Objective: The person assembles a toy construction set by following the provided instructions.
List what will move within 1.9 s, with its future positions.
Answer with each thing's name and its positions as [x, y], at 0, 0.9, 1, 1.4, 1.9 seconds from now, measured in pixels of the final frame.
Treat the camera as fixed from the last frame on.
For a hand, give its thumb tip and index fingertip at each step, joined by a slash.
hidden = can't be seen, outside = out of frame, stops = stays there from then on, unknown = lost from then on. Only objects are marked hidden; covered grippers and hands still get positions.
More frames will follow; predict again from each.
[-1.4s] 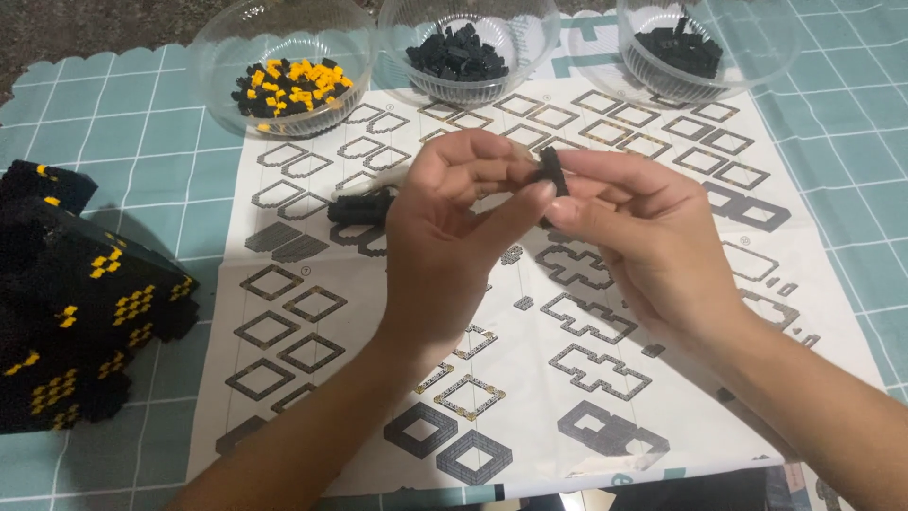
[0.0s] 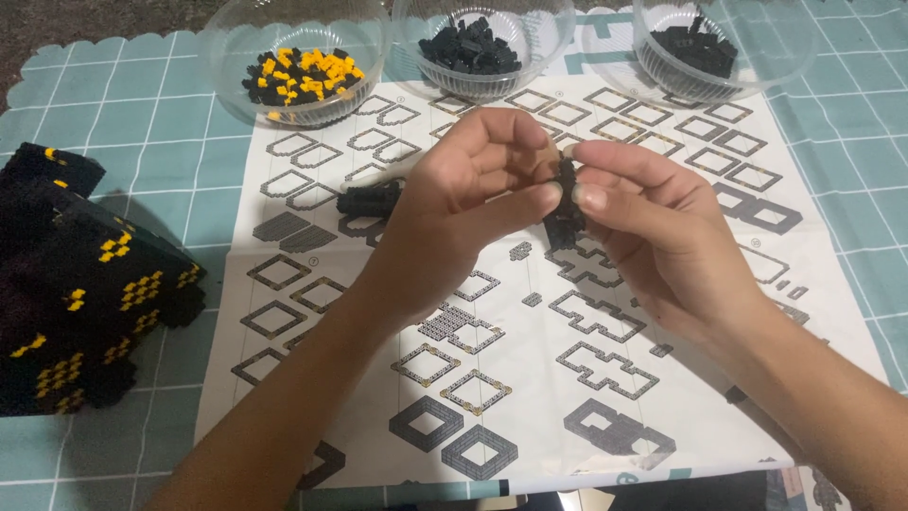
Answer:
left hand: [553, 199]/[544, 153] [554, 197]/[529, 162] [552, 201]/[529, 166] [562, 209]/[528, 180] [559, 209]/[531, 171]
right hand: [585, 198]/[581, 155] [585, 205]/[576, 153] [588, 207]/[576, 151] [585, 217]/[580, 155] [592, 214]/[578, 153]

